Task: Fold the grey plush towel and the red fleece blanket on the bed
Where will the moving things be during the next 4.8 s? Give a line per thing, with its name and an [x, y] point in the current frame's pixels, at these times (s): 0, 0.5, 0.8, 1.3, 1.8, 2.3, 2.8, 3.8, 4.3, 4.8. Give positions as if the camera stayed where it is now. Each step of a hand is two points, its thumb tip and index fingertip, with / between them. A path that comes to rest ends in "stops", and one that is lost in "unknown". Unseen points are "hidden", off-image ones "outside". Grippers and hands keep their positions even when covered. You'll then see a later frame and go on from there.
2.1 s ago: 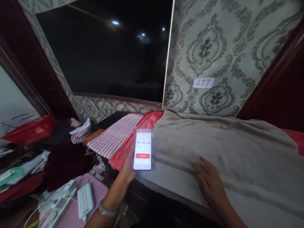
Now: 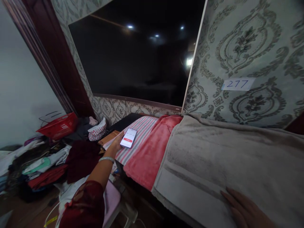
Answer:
grey plush towel: [235, 166] [235, 166] [235, 166] [235, 166] [235, 166] [235, 166] [235, 166] [235, 166] [235, 166] [245, 158]

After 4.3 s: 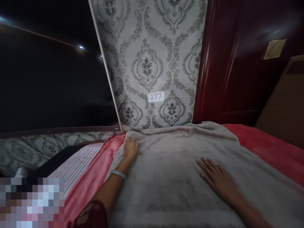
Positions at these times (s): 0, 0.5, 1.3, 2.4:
grey plush towel: [176, 168] [180, 166] [181, 174] hidden
right hand: [199, 175]/[196, 163] [205, 180]/[200, 165] [200, 172]/[196, 161] unknown

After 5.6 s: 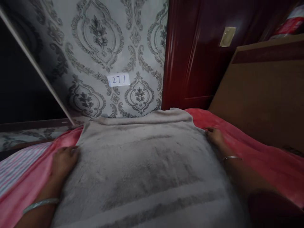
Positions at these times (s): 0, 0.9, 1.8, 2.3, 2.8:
left hand: [79, 149]/[79, 148] [93, 143]/[95, 145] [93, 138]/[92, 139] unknown
right hand: [204, 130]/[201, 129] [169, 139]/[168, 135] [172, 137]/[170, 131] [175, 132]/[171, 133] [174, 137]/[174, 135]

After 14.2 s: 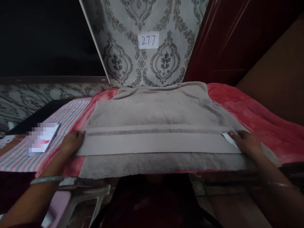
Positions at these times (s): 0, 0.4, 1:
grey plush towel: [159, 124] [155, 125] [152, 122]

